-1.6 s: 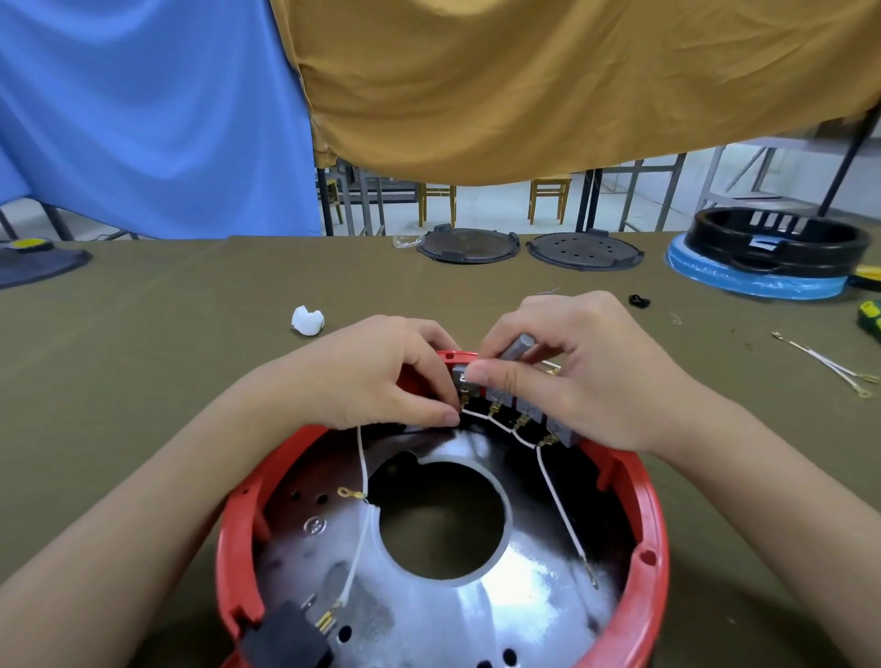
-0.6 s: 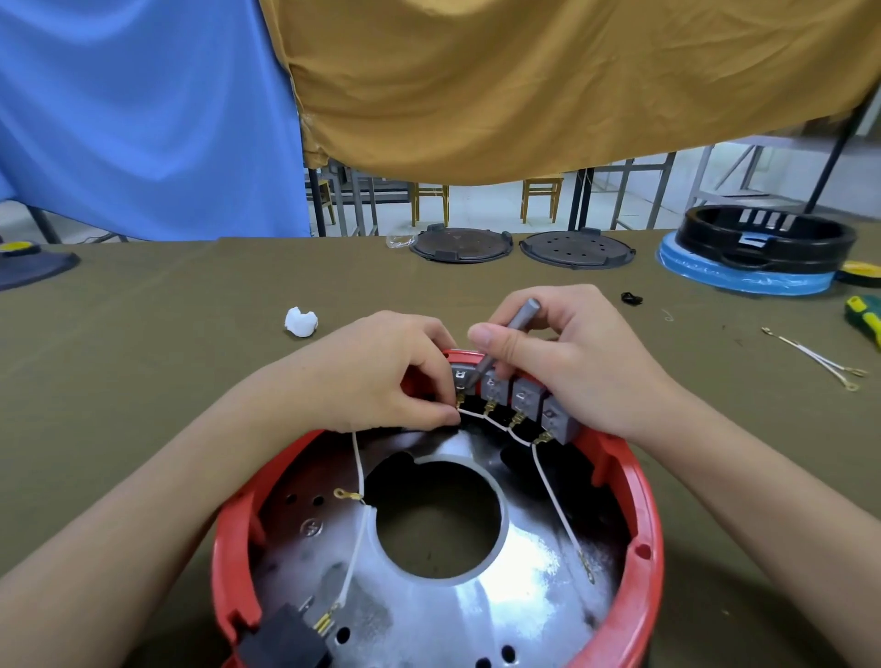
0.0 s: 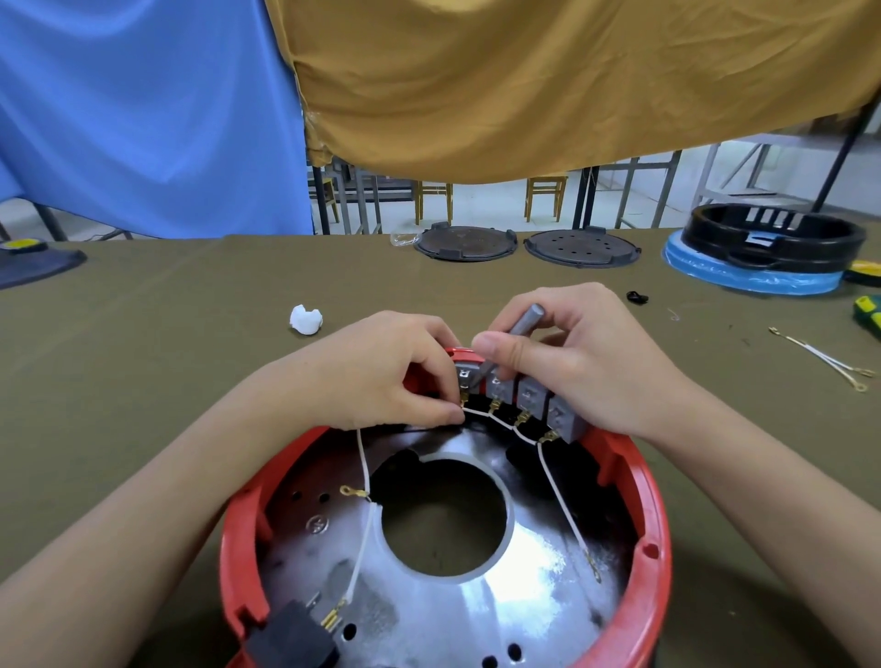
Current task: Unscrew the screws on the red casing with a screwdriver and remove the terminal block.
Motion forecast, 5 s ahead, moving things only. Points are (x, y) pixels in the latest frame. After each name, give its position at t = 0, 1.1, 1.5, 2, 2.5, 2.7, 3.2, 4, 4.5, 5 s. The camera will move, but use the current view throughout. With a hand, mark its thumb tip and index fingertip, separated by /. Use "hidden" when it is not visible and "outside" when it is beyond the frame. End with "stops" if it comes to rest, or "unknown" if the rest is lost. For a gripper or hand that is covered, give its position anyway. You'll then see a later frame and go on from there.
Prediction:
grey metal screwdriver bit: (508, 343) (505, 342) (506, 343) (507, 341) (505, 338) (504, 341) (505, 338) (521, 327) (508, 332) (514, 327)
round red casing with metal plate and wiring: (446, 529) (444, 528) (444, 529) (440, 525) (438, 525) (441, 525) (441, 526) (416, 521) (452, 516) (457, 520)
left hand: (467, 414)/(461, 418) (469, 417)/(463, 419) (469, 418)/(464, 420) (470, 416)/(464, 417) (464, 416)/(455, 420) (466, 416)/(457, 420) (466, 420)/(460, 423) (398, 361)/(421, 372) (451, 414)/(449, 404) (450, 409)/(454, 409)
right hand: (474, 338)/(486, 358) (478, 315)/(491, 347) (477, 317)/(492, 347) (477, 316)/(493, 346) (477, 310)/(495, 346) (469, 322)/(493, 353) (479, 303)/(496, 345) (488, 295)/(505, 334) (483, 310)/(493, 341) (488, 312)/(501, 338)

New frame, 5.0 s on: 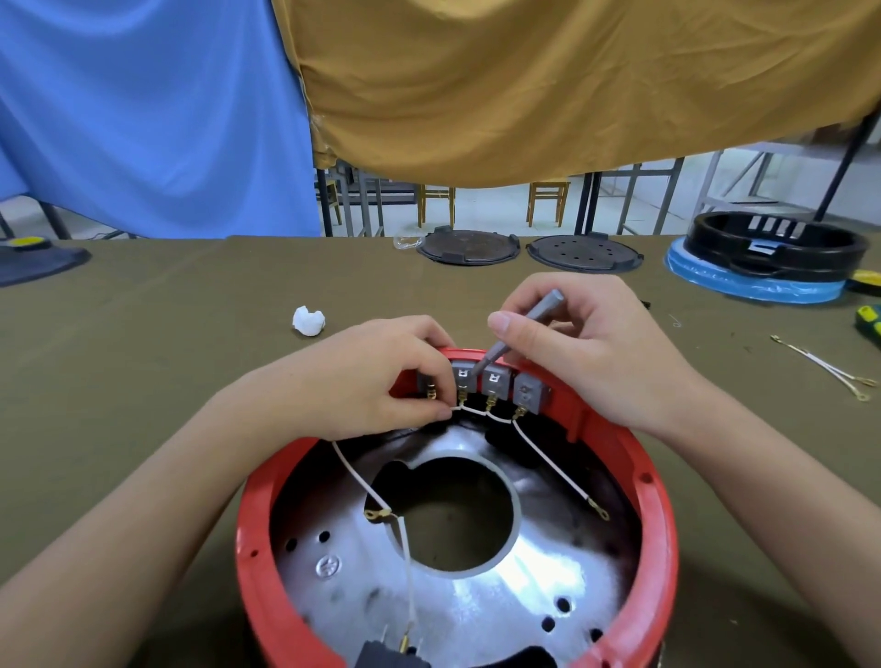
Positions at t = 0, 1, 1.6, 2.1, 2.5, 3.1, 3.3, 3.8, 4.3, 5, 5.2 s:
grey metal screwdriver bit: (518, 332) (506, 344) (502, 346) (502, 351) (503, 344) (520, 322) (513, 334) (509, 350) (531, 349) (521, 365) (525, 361)
round red casing with metal plate and wiring: (457, 525) (455, 526) (457, 526) (456, 527) (457, 526) (452, 528) (445, 530) (445, 530) (446, 531) (447, 544) (448, 544)
left hand: (451, 413)/(456, 413) (455, 414)/(465, 414) (454, 412)/(464, 412) (452, 413)/(465, 416) (454, 416)/(464, 418) (438, 393)/(446, 390) (424, 396)/(427, 395) (446, 420)/(465, 416) (450, 421)/(463, 422) (452, 433)/(464, 429) (453, 430)/(465, 426)
right hand: (492, 317)/(504, 343) (478, 326)/(495, 360) (472, 332)/(487, 356) (481, 314)/(495, 360) (472, 323)/(491, 355) (503, 292)/(505, 329) (491, 307)/(499, 341) (482, 326)/(496, 358) (483, 364)/(505, 375) (486, 375)/(490, 390) (481, 365)/(492, 379)

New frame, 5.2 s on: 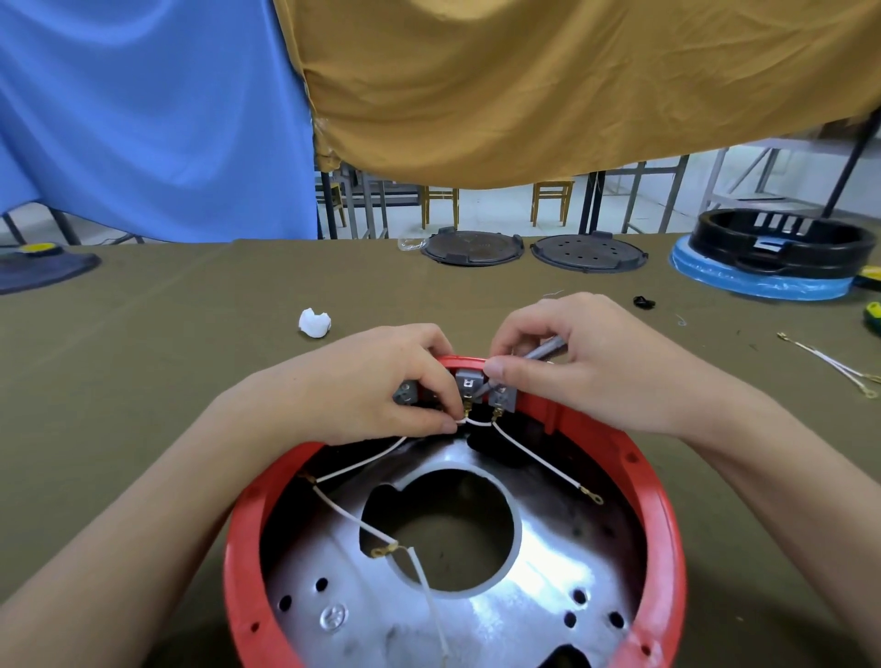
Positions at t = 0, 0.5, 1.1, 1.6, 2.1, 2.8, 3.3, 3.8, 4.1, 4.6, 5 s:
grey metal screwdriver bit: (529, 359) (514, 357) (524, 352) (509, 354) (508, 351) (510, 353) (508, 351) (520, 342) (509, 353) stops
right hand: (485, 364)/(496, 378) (485, 298)/(492, 366) (461, 339)/(495, 373) (474, 303)/(491, 363) (461, 319)/(508, 357) (465, 315)/(520, 354) (461, 319)/(520, 353) (457, 329)/(506, 364) (459, 320)/(517, 353) (466, 303)/(522, 348) (459, 325)/(496, 365)

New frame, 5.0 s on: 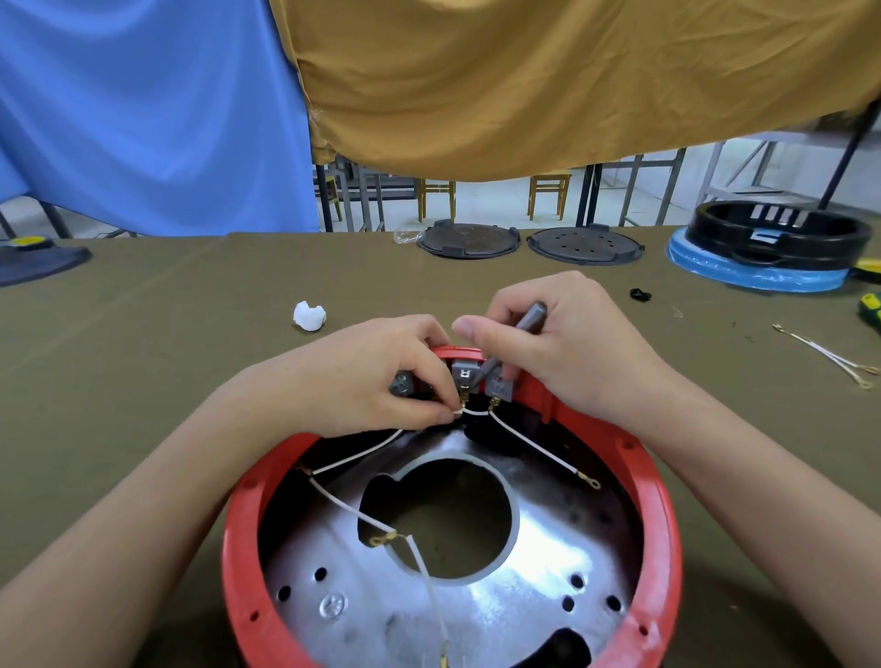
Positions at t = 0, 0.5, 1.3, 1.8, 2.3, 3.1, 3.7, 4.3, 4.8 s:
right hand: (454, 316)/(492, 357) (457, 320)/(491, 360) (465, 300)/(494, 357) (465, 306)/(498, 361) (463, 311)/(502, 357) (469, 302)/(494, 359) (467, 304)/(511, 361) (473, 301)/(499, 359) (467, 304)/(493, 361)

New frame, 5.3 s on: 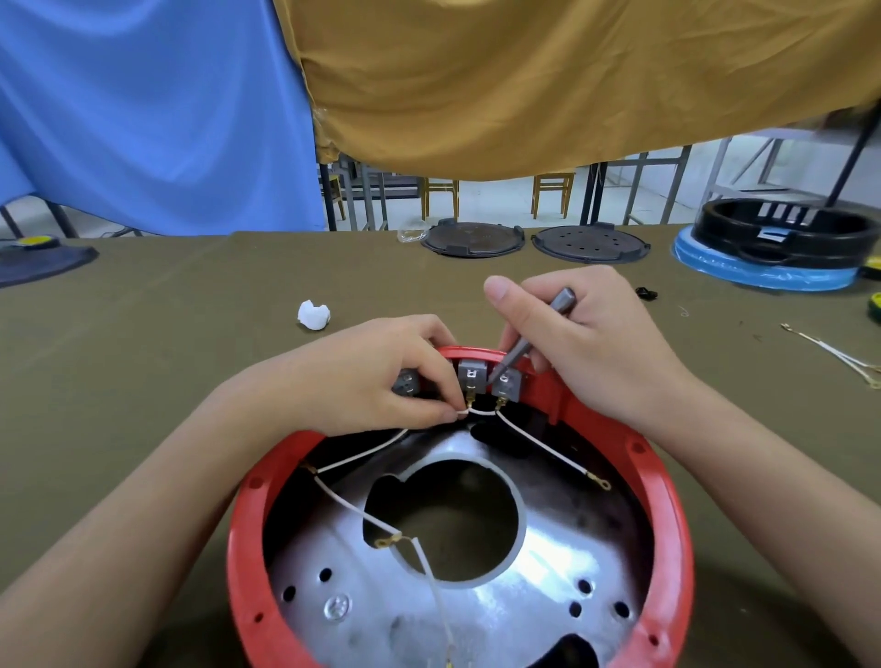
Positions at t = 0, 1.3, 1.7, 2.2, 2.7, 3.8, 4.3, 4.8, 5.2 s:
grey metal screwdriver bit: (531, 336) (530, 343) (532, 358) (529, 342) (528, 347) (533, 342) (533, 346) (535, 349) (532, 341)
left hand: (461, 417)/(472, 419) (461, 414)/(481, 419) (456, 418)/(477, 418) (460, 418)/(478, 422) (458, 420)/(476, 421) (461, 418)/(473, 422) (463, 419)/(478, 424) (454, 400)/(457, 370) (445, 394)/(464, 354)
right hand: (493, 280)/(510, 354) (481, 302)/(514, 364) (462, 351)/(526, 382) (483, 301)/(509, 363) (481, 305)/(517, 366) (487, 298)/(509, 361) (490, 297)/(520, 364) (491, 295)/(514, 364) (486, 307)/(514, 356)

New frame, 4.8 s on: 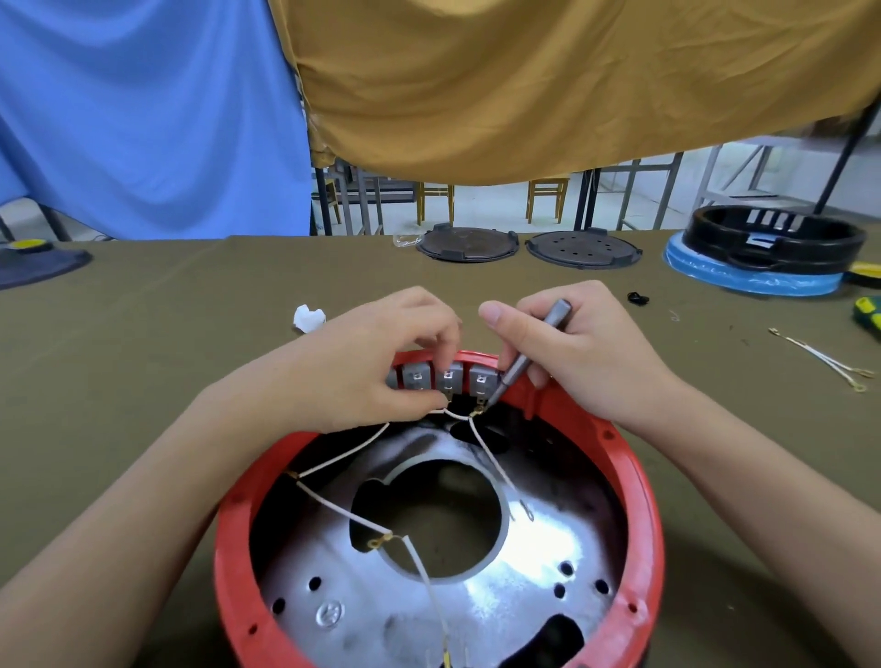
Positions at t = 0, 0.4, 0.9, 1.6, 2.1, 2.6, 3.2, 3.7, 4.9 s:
grey metal screwdriver bit: (529, 353) (526, 345) (517, 358) (506, 358) (523, 355) (514, 352) (508, 363) (509, 349) hidden
round red casing with metal plate and wiring: (438, 532) (440, 543) (439, 545) (439, 545) (443, 543) (445, 544) (449, 542) stops
left hand: (450, 403)/(452, 373) (440, 397)/(459, 358) (454, 422)/(461, 419) (457, 429)/(460, 431) stops
right hand: (486, 301)/(508, 368) (481, 312)/(508, 360) (458, 345)/(494, 376) (462, 312)/(488, 373) (450, 368)/(485, 386) (455, 323)/(498, 373) (476, 308)/(481, 381) (470, 304)/(493, 385) (452, 399)/(506, 392)

